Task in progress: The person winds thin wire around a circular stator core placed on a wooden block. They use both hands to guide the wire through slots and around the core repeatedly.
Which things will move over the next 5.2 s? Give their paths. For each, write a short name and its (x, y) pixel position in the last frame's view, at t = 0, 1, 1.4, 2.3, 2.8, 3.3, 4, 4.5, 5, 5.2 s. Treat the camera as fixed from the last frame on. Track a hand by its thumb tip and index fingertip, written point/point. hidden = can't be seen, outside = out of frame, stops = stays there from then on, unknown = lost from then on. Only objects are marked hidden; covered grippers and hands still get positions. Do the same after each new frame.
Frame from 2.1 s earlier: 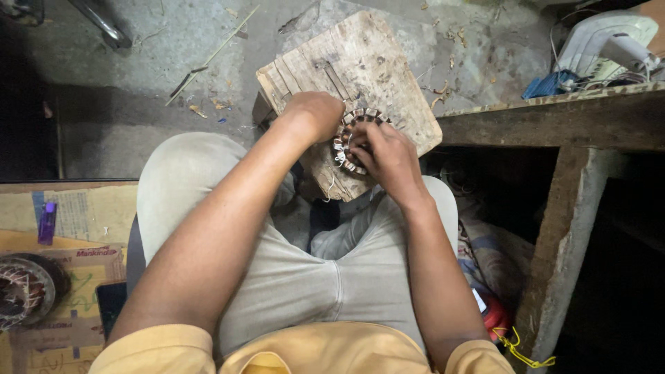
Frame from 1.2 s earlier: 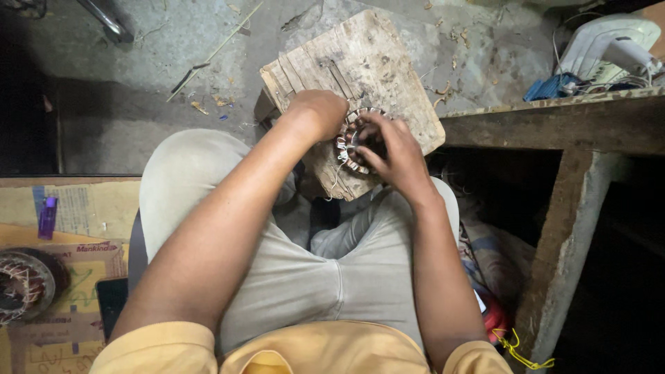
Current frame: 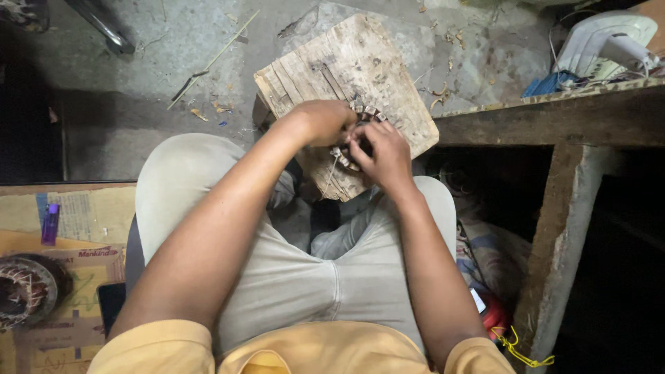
thin white wire: (337, 158) (350, 125) (348, 127) (360, 135) (356, 136) (356, 132) (371, 118) (321, 112) (332, 94) (335, 102)
left hand: (345, 139)/(345, 134) (332, 155)/(335, 103) (335, 141)/(325, 92) (358, 150)/(348, 146) (349, 145)/(341, 140) (344, 137)/(336, 135) (357, 100)/(348, 108) (296, 61)/(275, 15) (316, 59)/(296, 23) (328, 69)/(319, 50)
right hand: (352, 142)/(358, 136) (353, 135)/(349, 113) (354, 128)/(355, 97) (368, 128)/(361, 113) (362, 140)/(361, 154) (375, 129)/(373, 151) (427, 130)/(425, 114) (346, 151)/(350, 144) (360, 142)/(358, 142) (351, 149)/(354, 141)

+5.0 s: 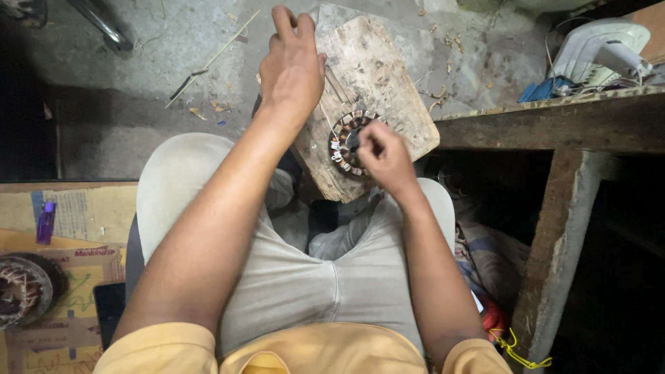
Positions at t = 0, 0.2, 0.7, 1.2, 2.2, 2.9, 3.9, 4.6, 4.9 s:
thin white wire: (338, 96) (340, 104) (365, 128) (337, 96) (342, 117) (341, 120) (341, 126) (341, 124) (341, 118)
left hand: (322, 60)/(303, 22) (334, 71)/(326, 51) (341, 158)/(344, 146) (341, 18)/(335, 76) (323, 74)/(324, 42) (333, 82)/(333, 60) (324, 125)/(325, 122) stops
right hand: (364, 144)/(362, 144) (356, 151)/(359, 143) (385, 123)/(378, 127) (356, 157)/(363, 158) (344, 156)/(353, 149) (348, 152)/(351, 145) (351, 154)/(342, 142) (342, 150)/(345, 142) (343, 148)/(348, 142)

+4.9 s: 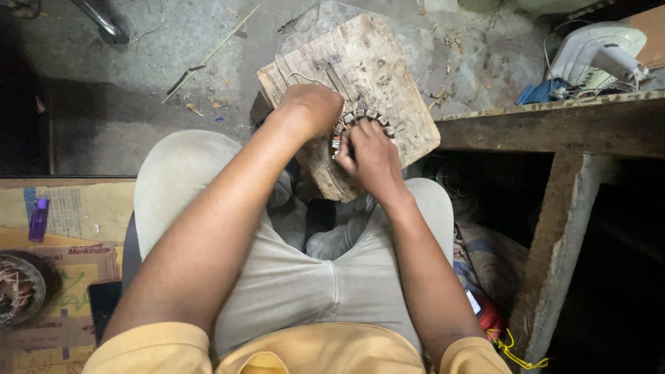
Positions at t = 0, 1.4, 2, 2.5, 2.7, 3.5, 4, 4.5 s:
thin white wire: (342, 117) (347, 127) (343, 126) (346, 128) (346, 125) (343, 125) (327, 90) (306, 79)
left hand: (323, 119)/(323, 118) (320, 120)/(321, 121) (323, 122)/(324, 120) (325, 124)/(325, 123) (324, 129)/(323, 126) (322, 130)/(322, 128) (327, 131)/(325, 130) (339, 130)/(336, 129)
right hand: (344, 148)/(349, 141) (354, 133)/(363, 110) (343, 153)/(344, 136) (354, 145)/(360, 137) (350, 147)/(353, 139) (354, 149)/(357, 137) (346, 146)/(351, 132) (347, 146)/(357, 130)

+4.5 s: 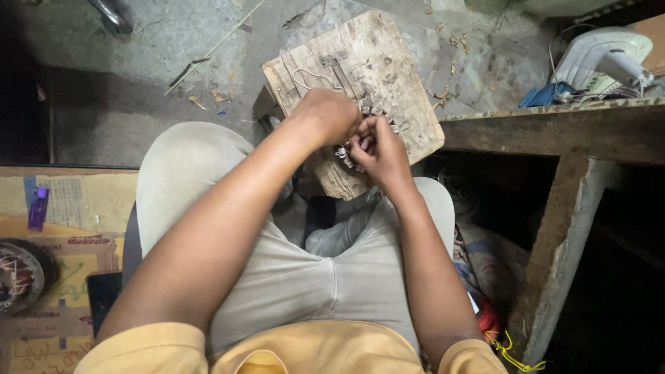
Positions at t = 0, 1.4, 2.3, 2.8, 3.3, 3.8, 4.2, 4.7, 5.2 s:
thin white wire: (312, 76) (335, 109) (344, 111) (345, 116) (349, 116) (322, 84) (318, 81) (322, 81) (315, 80)
left hand: (344, 129)/(340, 128) (341, 144)/(340, 138) (336, 131)/(333, 126) (339, 138)/(341, 127) (340, 138)/(340, 131) (341, 129)/(342, 126) (334, 127)/(344, 116) (338, 127)/(340, 122) (345, 121)/(353, 111)

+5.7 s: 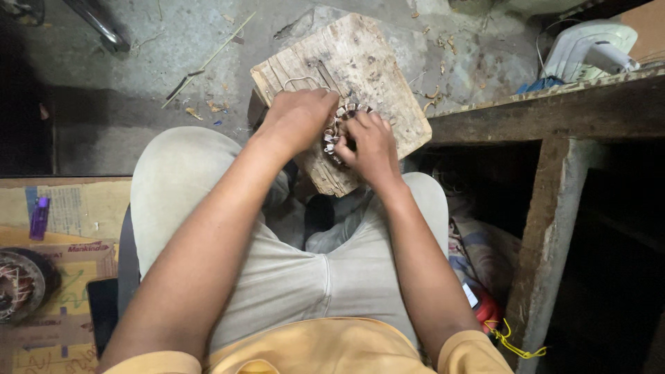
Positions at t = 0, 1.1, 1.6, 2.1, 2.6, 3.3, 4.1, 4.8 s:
thin white wire: (310, 81) (351, 134) (342, 144) (348, 130) (356, 124) (368, 121) (361, 131) (375, 128)
left hand: (325, 113)/(329, 105) (330, 120)/(336, 115) (322, 113)/(323, 112) (330, 68)/(327, 55) (335, 119)/(338, 113) (364, 112)/(366, 113) (365, 129)/(354, 134) (380, 117)/(383, 115)
right hand: (341, 139)/(346, 131) (377, 118)/(377, 117) (359, 129)/(359, 118) (354, 152)/(345, 149) (437, 138)/(428, 130) (415, 132)/(372, 126) (366, 141)/(360, 130) (388, 125)/(380, 126)

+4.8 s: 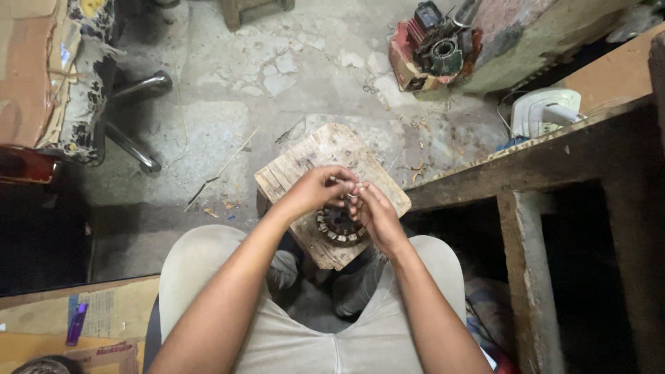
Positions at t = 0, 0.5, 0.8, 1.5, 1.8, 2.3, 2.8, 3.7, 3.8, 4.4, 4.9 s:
thin white wire: (351, 194) (358, 196) (353, 193) (356, 191) (354, 185) (352, 196) (345, 194) (340, 194) (334, 195) (327, 200) (329, 190)
left hand: (352, 185)/(356, 183) (351, 197)/(353, 191) (348, 192)/(352, 188) (355, 197)/(349, 181) (357, 194)/(350, 183) (354, 192)/(354, 194) (342, 198)/(339, 192) (346, 184)/(333, 190) (343, 178)/(328, 185) (340, 174)/(325, 182) (333, 182)/(320, 182)
right hand: (362, 190)/(356, 192) (365, 189)/(359, 195) (362, 191)/(357, 197) (363, 188)/(356, 190) (365, 185)/(358, 189) (352, 201)/(356, 200) (341, 207)/(346, 186) (342, 205)/(343, 200) (341, 205)/(338, 201) (323, 219)/(315, 214) (424, 170)/(404, 158)

